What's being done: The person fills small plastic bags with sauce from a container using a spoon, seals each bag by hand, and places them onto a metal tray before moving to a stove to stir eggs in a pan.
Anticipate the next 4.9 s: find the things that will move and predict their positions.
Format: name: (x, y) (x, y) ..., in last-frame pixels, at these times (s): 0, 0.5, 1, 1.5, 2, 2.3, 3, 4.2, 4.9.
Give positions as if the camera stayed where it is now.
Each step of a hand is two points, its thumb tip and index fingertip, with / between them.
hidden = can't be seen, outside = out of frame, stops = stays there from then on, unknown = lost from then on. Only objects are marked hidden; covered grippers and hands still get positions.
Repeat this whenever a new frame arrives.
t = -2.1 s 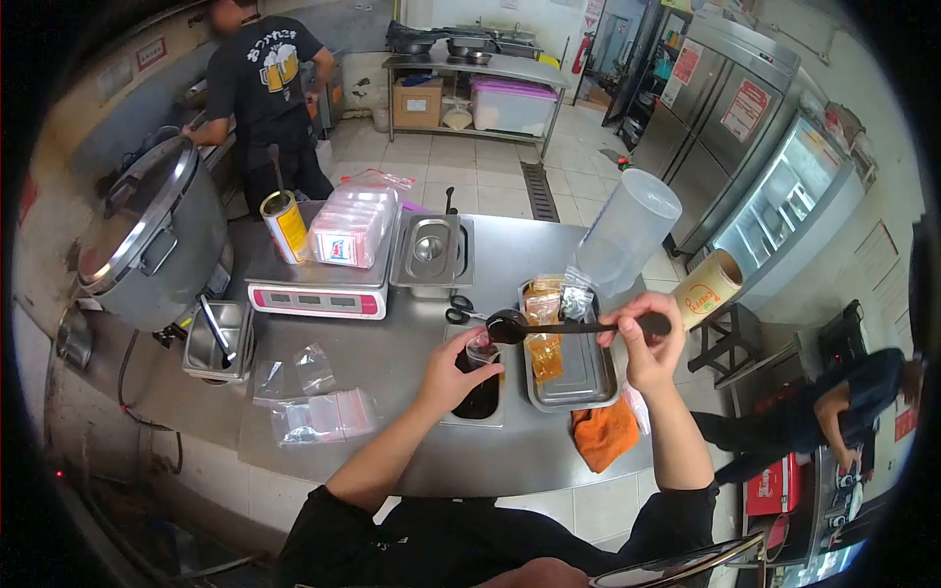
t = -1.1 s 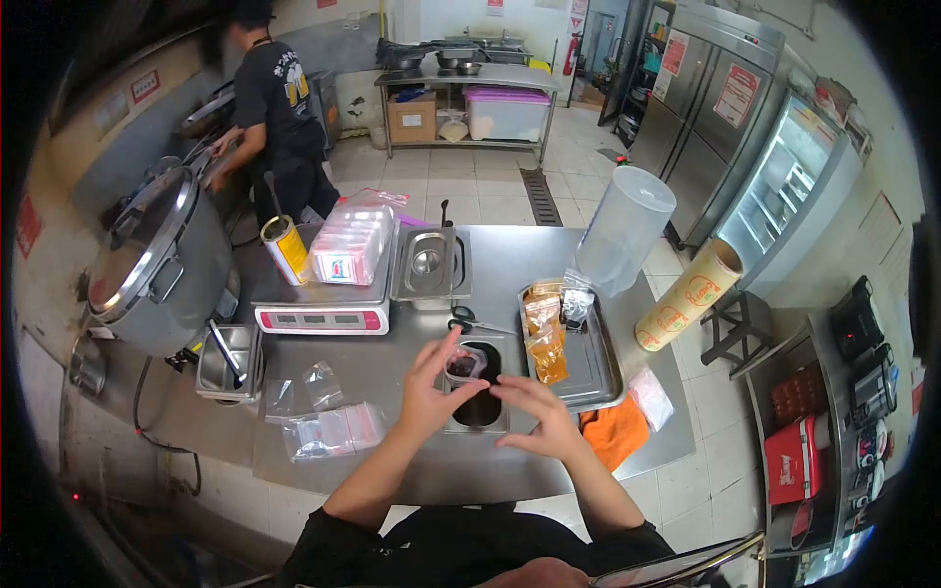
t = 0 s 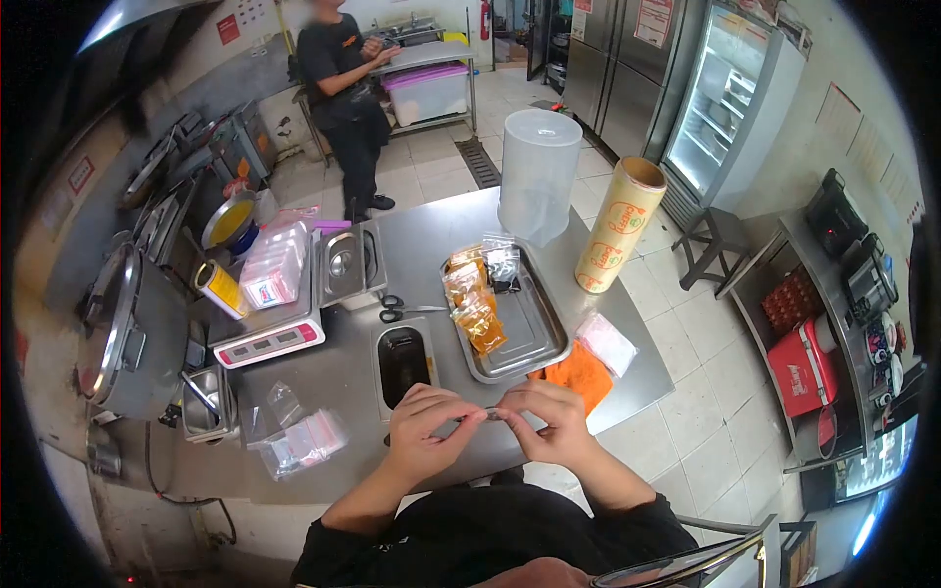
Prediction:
black long-handled spoon: (403, 382) (403, 382) (403, 382) (403, 382) (403, 382) (403, 382) hidden (421, 385) (465, 360)
small clear zip bag: (490, 415) (484, 415) (508, 281) (497, 278) stops
small clear zip bag: hidden hidden hidden (319, 401) (354, 390) (356, 404) (359, 387) (323, 421) (338, 404)
left hand: (479, 415)/(477, 412) (465, 419)/(462, 418) (318, 440)/(306, 434) (320, 412)/(313, 408) (369, 424)/(363, 406) (369, 417)/(366, 416) (347, 416)/(336, 408) (321, 420)/(321, 399) (343, 409)/(335, 381)
right hand: (506, 415)/(503, 409) (565, 376)/(565, 371) (518, 274)/(512, 262) (341, 403)/(332, 387) (369, 422)/(378, 414) (377, 422)/(378, 418) (377, 416)/(383, 413) (434, 380)/(432, 373) (511, 338)/(509, 333)

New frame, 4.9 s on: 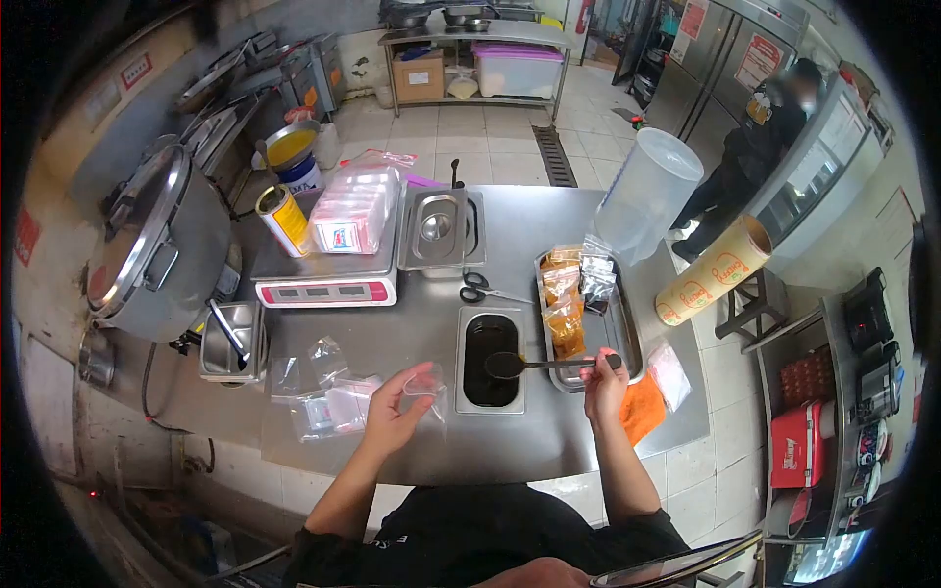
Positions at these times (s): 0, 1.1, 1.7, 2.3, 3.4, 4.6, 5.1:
black long-handled spoon: (553, 365) (585, 311) (593, 315) (541, 372) (486, 400) stops
small clear zip bag: (426, 391) (482, 364) (488, 346) (471, 341) (518, 379) (561, 408) (599, 286)
left hand: (432, 399)/(426, 365) (501, 364)/(492, 325) (502, 349)/(493, 314) (479, 348)/(469, 307) (502, 371)/(503, 365) (560, 405)/(562, 403) (382, 411)/(363, 400)
right hand: (604, 355)/(602, 349) (653, 279)/(652, 269) (662, 297)/(665, 279) (579, 389)/(580, 383) (545, 381)/(547, 377) (598, 394)/(600, 378) (616, 295)/(611, 284)

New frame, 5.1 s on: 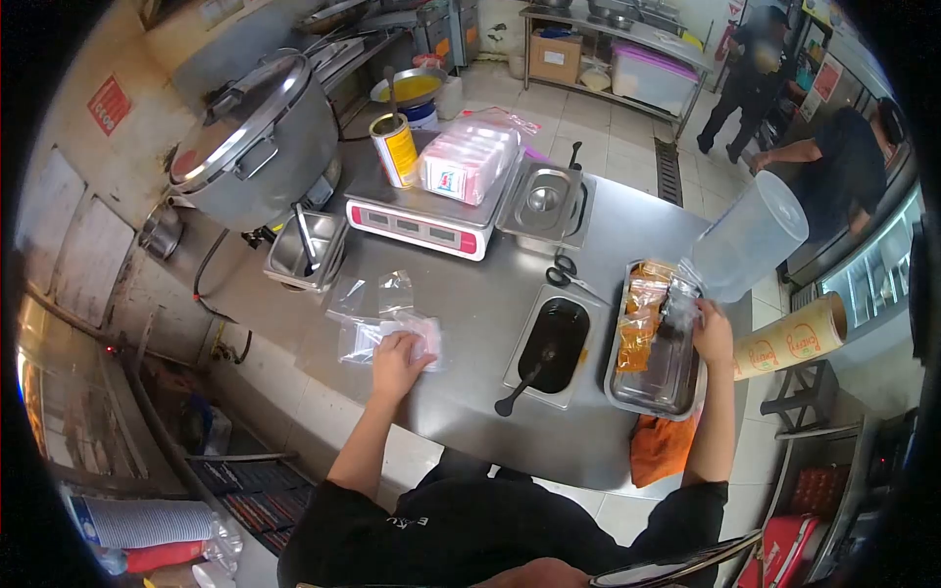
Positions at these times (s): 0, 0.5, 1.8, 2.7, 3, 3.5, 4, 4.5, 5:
small clear zip bag: hidden hidden (579, 420) (541, 410) (554, 416) (545, 401) (551, 400) (542, 372) (487, 379)
left hand: (431, 359)/(417, 342) (425, 320)/(416, 310) (559, 449)/(568, 437) (544, 441)/(537, 437) (546, 435)/(536, 439) (533, 423)/(526, 425) (537, 417)/(530, 426) (530, 405)/(544, 390) (499, 393)/(495, 353)
right hand: (693, 327)/(692, 314) (648, 460)/(660, 450) (563, 450)/(575, 449) (551, 453)/(561, 454) (549, 445)/(560, 449) (542, 443)/(552, 445) (549, 429)/(554, 437) (551, 405)/(559, 411) (549, 398)/(565, 380)

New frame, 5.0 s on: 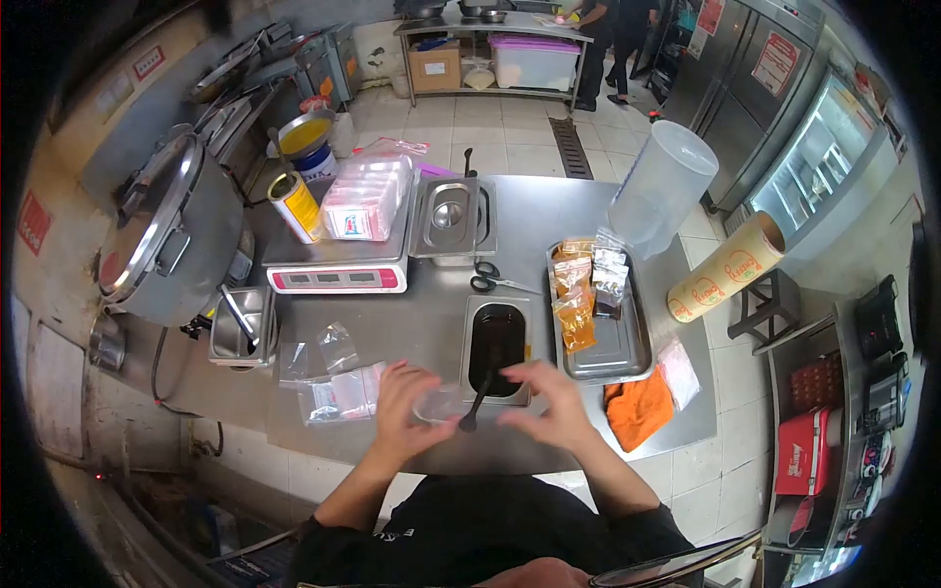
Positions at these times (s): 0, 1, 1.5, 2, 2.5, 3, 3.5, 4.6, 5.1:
black long-handled spoon: (482, 391) (549, 366) (574, 355) (590, 316) (592, 298) (584, 325) (604, 302) (484, 398) (484, 398)
small clear zip bag: (438, 404) (429, 382) (470, 360) (492, 346) (494, 342) (491, 332) (485, 327) (602, 415) (674, 458)
left hand: (455, 413)/(437, 378) (452, 402)/(439, 351) (489, 381)/(477, 329) (512, 368)/(500, 324) (515, 357)/(497, 316) (511, 348)/(497, 313) (507, 345)/(489, 301) (566, 403)/(564, 400) (646, 451)/(643, 448)
right hand: (502, 403)/(511, 382) (586, 350)/(590, 345) (624, 347)/(626, 344) (652, 303)/(654, 299) (655, 268)/(664, 261) (633, 326)/(647, 317) (677, 301)/(686, 295) (630, 424)/(637, 417) (670, 463)/(676, 459)

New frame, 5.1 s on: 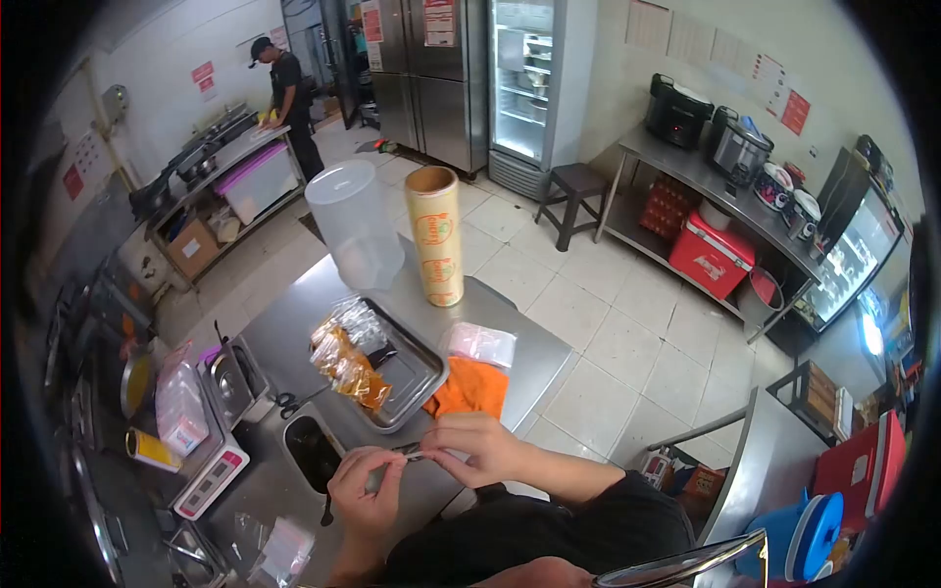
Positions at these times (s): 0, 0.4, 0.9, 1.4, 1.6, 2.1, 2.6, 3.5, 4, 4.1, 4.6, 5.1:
black long-handled spoon: (328, 503) (328, 503) (328, 503) (328, 503) (328, 503) (328, 503) (328, 503) (328, 503) (328, 503) (328, 503) (301, 454) (344, 444)
small clear zip bag: (410, 453) (442, 447) (434, 464) (428, 346) (394, 334) (386, 362) stops
small clear zip bag: hidden hidden hidden hidden hidden hidden (226, 528) (267, 534) (274, 524) (292, 549) (275, 530) (266, 524)
left hand: (398, 461)/(392, 460) (440, 443)/(438, 442) (393, 473)/(387, 474) (270, 541)/(264, 541) (289, 530)/(285, 533) (276, 535)/(277, 535) (257, 534)/(239, 528) (268, 536)/(273, 545) (278, 540)/(252, 530) (300, 543)/(268, 532) (299, 533)/(253, 507) (287, 530)/(243, 500)
right hand: (433, 453)/(430, 447) (466, 438)/(462, 434) (466, 415)/(460, 407) (402, 361)/(395, 361) (364, 349)/(339, 334) (331, 404)/(311, 391) (252, 531)/(242, 523) (279, 537)/(282, 533) (279, 531)/(287, 524) (295, 549)/(298, 535) (322, 470)/(301, 464) (347, 413)/(348, 406)

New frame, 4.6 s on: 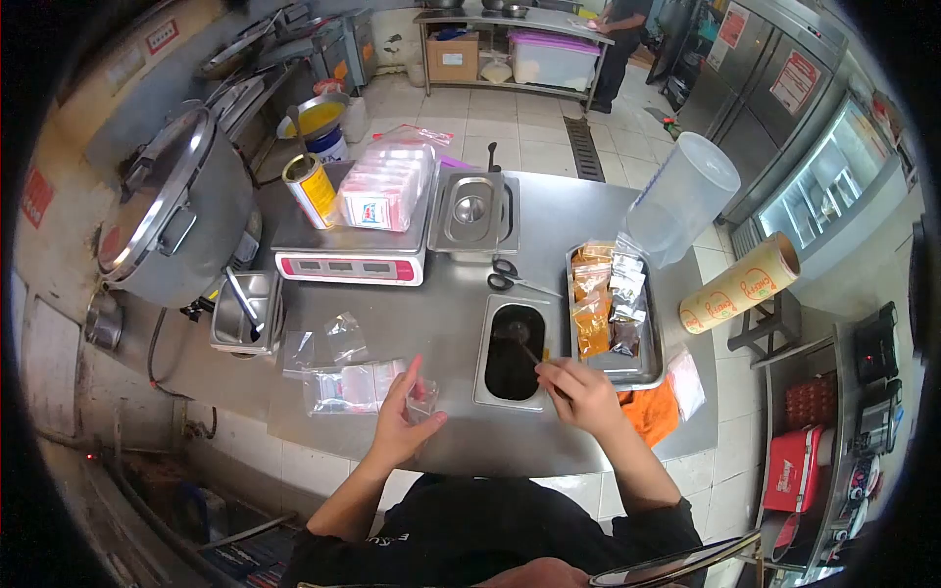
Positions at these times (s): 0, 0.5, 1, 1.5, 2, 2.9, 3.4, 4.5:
black long-handled spoon: (532, 357) (558, 373) (583, 363) (620, 323) (632, 304) (641, 325) hidden (538, 415)
small clear zip bag: (421, 397) (426, 389) (478, 359) (517, 347) (528, 343) (509, 330) (564, 379) (663, 440)
left hand: (447, 420)/(419, 357) (443, 412)/(423, 347) (500, 382)/(485, 324) (533, 370)/(522, 318) (550, 358)/(532, 306) (531, 354)/(508, 290) (563, 405)/(558, 337) (651, 433)/(648, 430)
right hand: (545, 392)/(538, 374) (598, 357)/(602, 352) (629, 359)/(634, 354) (679, 318)/(682, 313) (694, 280)/(702, 273) (711, 332)/(721, 327) (567, 402)/(580, 388) (682, 435)/(684, 434)

